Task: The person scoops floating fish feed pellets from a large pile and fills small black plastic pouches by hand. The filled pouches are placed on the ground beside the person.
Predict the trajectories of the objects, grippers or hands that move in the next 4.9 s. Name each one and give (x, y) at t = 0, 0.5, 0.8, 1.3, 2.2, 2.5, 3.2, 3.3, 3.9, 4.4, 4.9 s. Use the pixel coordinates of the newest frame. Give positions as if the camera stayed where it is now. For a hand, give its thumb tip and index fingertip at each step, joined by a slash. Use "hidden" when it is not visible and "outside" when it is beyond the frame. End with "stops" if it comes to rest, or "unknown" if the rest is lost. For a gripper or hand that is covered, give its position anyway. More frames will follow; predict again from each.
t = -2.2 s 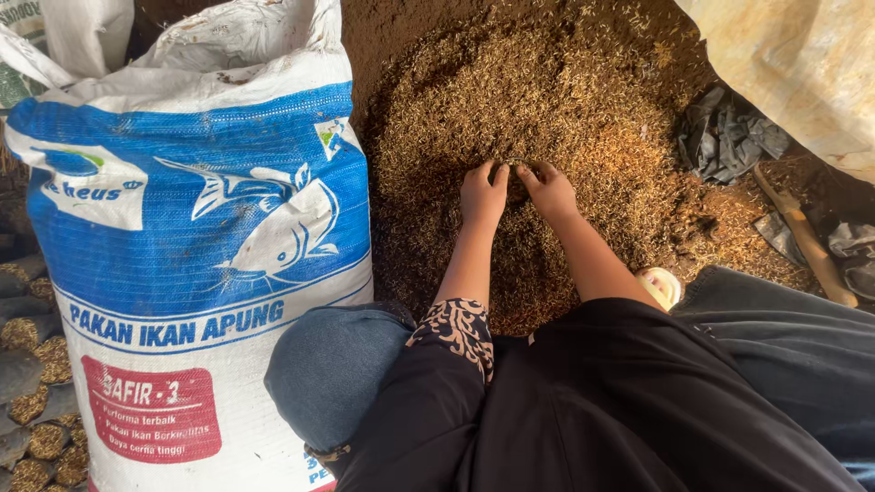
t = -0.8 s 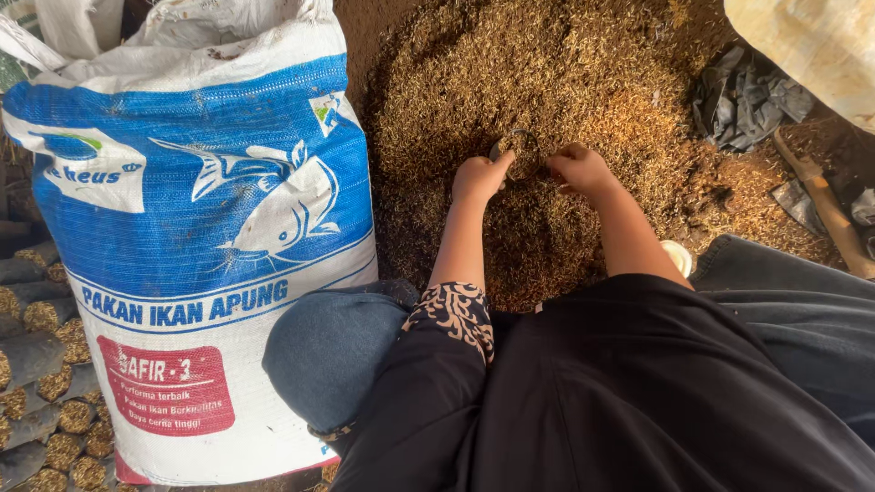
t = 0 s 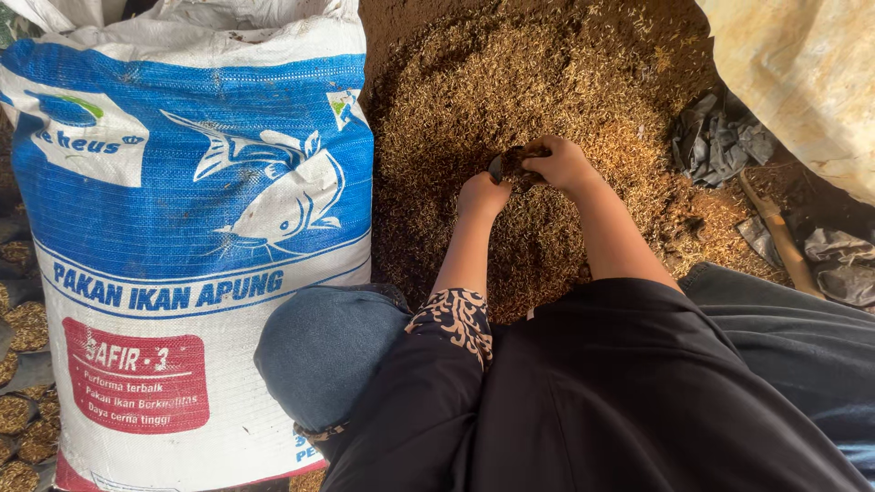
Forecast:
left hand: (513, 178)/(501, 192) (510, 177)/(502, 190) (507, 185)/(502, 194) (514, 151)/(500, 146) (511, 183)/(491, 208) (509, 180)/(492, 202) (487, 171)/(481, 183) (488, 172)/(482, 180) (510, 181)/(502, 193) (502, 185)/(497, 192) (504, 186)/(495, 199)
right hand: (528, 163)/(526, 150) (531, 206)/(512, 171) (528, 209)/(508, 175) (525, 158)/(532, 157) (515, 183)/(531, 184) (514, 183)/(534, 178) (535, 227)/(526, 211) (540, 207)/(536, 197) (526, 185)/(525, 149) (520, 191)/(513, 167) (538, 204)/(531, 160)

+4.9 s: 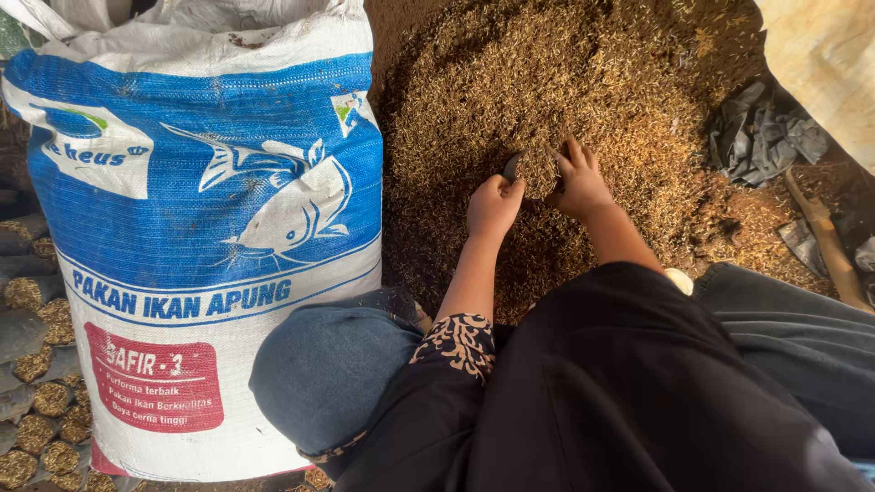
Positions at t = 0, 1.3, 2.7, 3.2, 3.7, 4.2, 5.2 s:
small black plastic pouch: (530, 171) (519, 167) (527, 188) (521, 183) (523, 188) (523, 185) (524, 157)
left hand: (524, 181)/(514, 195) (519, 175)/(511, 185) (512, 169)/(504, 155) (509, 166)/(489, 151) (521, 188)/(500, 169) (517, 177)/(506, 167) (524, 160)/(503, 149)
right hand: (559, 199)/(553, 152) (536, 201)/(521, 166) (543, 188)/(550, 180) (541, 174)/(554, 176) (516, 186)/(539, 168) (525, 176)/(535, 167) (539, 155)/(544, 159)

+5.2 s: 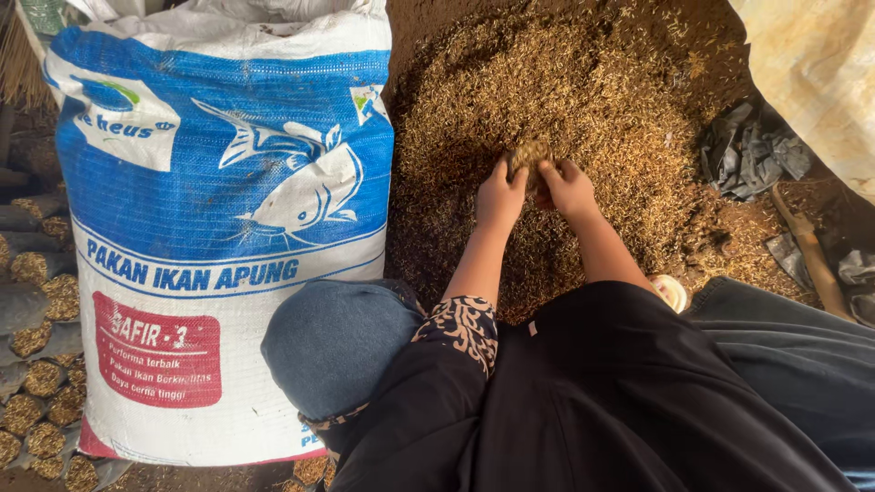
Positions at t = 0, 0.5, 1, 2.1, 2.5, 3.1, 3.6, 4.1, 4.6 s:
small black plastic pouch: (526, 161) (501, 133) (495, 130) (489, 127) (495, 127) (494, 134) (503, 132) (488, 135) (479, 142)
left hand: (527, 163)/(506, 153) (476, 126)/(466, 125) (485, 133)/(478, 124) (479, 126)/(480, 121) (490, 134)/(481, 136) (471, 121)/(485, 123) (474, 131)/(472, 124) (469, 123)/(466, 118) (477, 87)/(443, 99)
right hand: (540, 160)/(545, 166) (521, 149)/(533, 122) (544, 145)/(542, 137) (492, 157)/(491, 125) (500, 144)/(516, 102) (489, 163)/(507, 106) (548, 121)/(548, 115) (499, 163)/(501, 106) (483, 149)/(459, 81)

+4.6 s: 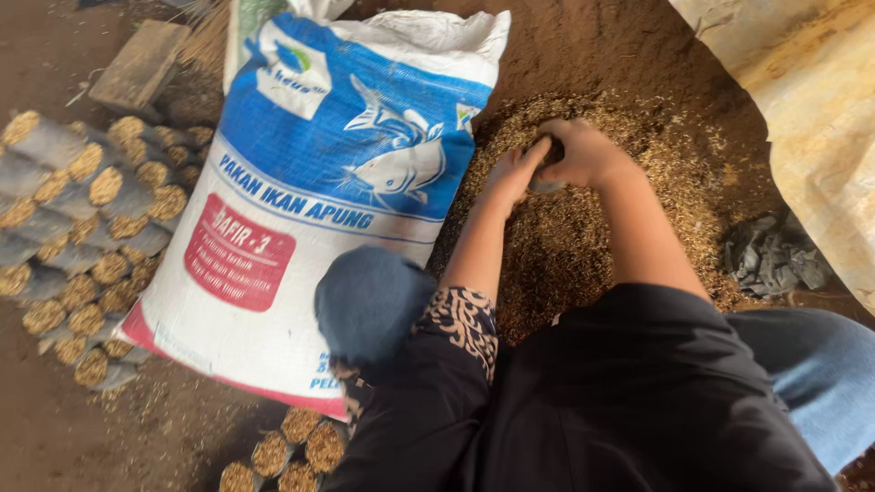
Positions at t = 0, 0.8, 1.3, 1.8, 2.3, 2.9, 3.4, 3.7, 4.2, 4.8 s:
small black plastic pouch: (550, 161) (131, 358) outside outside outside outside hidden hidden hidden hidden
small black plastic pouch: hidden hidden hidden hidden hidden hidden hidden hidden (737, 254) (636, 215)
left hand: (555, 129)/(522, 140) (210, 279)/(220, 273) outside outside outside (252, 219)/(219, 213) (509, 110)/(492, 85) (586, 176)/(585, 158) (606, 222)/(606, 209) (621, 216)/(615, 209)
right hand: (544, 181)/(539, 129) (254, 308)/(185, 265) outside/(132, 480) (220, 470)/(193, 457) (220, 438)/(197, 426) (276, 236)/(250, 218) (542, 128)/(544, 113) (653, 174)/(662, 167) (713, 268)/(734, 253) (651, 212)/(654, 210)

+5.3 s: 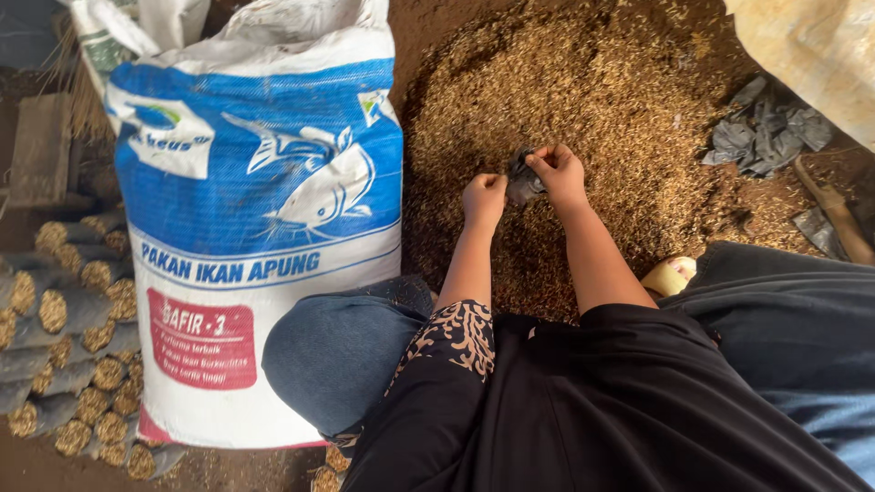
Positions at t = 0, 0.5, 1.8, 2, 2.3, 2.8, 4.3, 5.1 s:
small black plastic pouch: (524, 178) (495, 210) (519, 176) (529, 183) (539, 181) (543, 183) (522, 182) (507, 177)
left hand: (509, 168)/(506, 174) (480, 185)/(474, 185) (490, 175)/(492, 174) (510, 179)/(504, 171) (514, 177)/(508, 168) (519, 186)/(518, 175) (498, 174)/(491, 164) (500, 168)/(491, 169)
right hand: (527, 151)/(535, 154) (512, 159)/(508, 163) (540, 151)/(548, 152) (526, 165)/(536, 170) (542, 151)/(532, 166) (561, 150)/(544, 161) (556, 130)/(514, 162) (527, 180)/(539, 147)

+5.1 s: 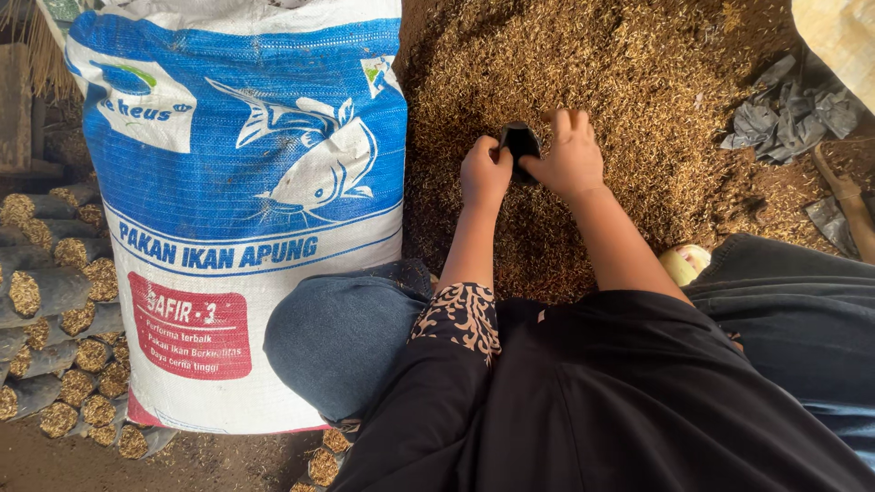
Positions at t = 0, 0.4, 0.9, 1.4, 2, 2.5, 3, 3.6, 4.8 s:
left hand: (511, 142)/(501, 143) (511, 159)/(512, 157) (500, 126)/(498, 123) (501, 119)/(496, 116) (501, 118)/(498, 117) (500, 134)/(493, 131) (500, 126)/(494, 137) (498, 124)/(495, 131) (492, 128)/(491, 135)
right hand: (537, 156)/(553, 120) (561, 154)/(560, 141) (544, 152)/(575, 115) (549, 177)/(548, 160) (533, 126)/(527, 107) (546, 123)/(549, 114) (583, 56)/(610, 35) (546, 121)/(554, 94) (503, 74)/(510, 48)

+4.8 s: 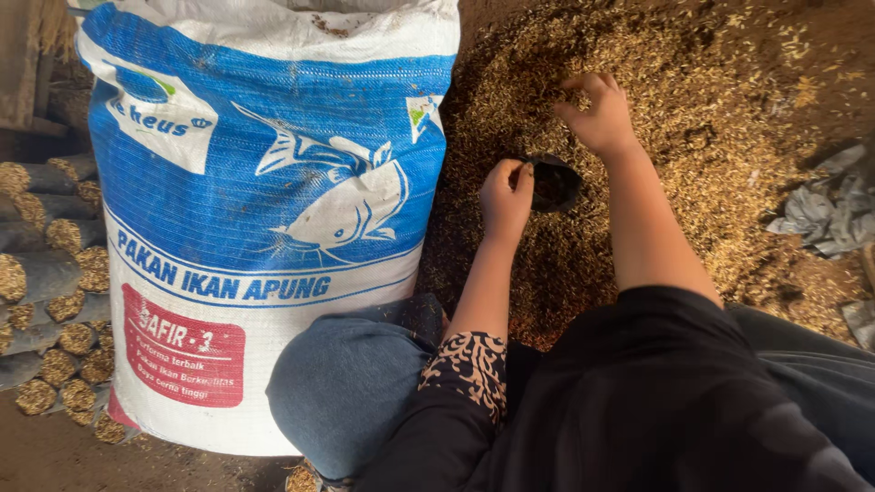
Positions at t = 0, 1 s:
right hand: (552, 111)/(564, 84) (583, 145)/(591, 138)

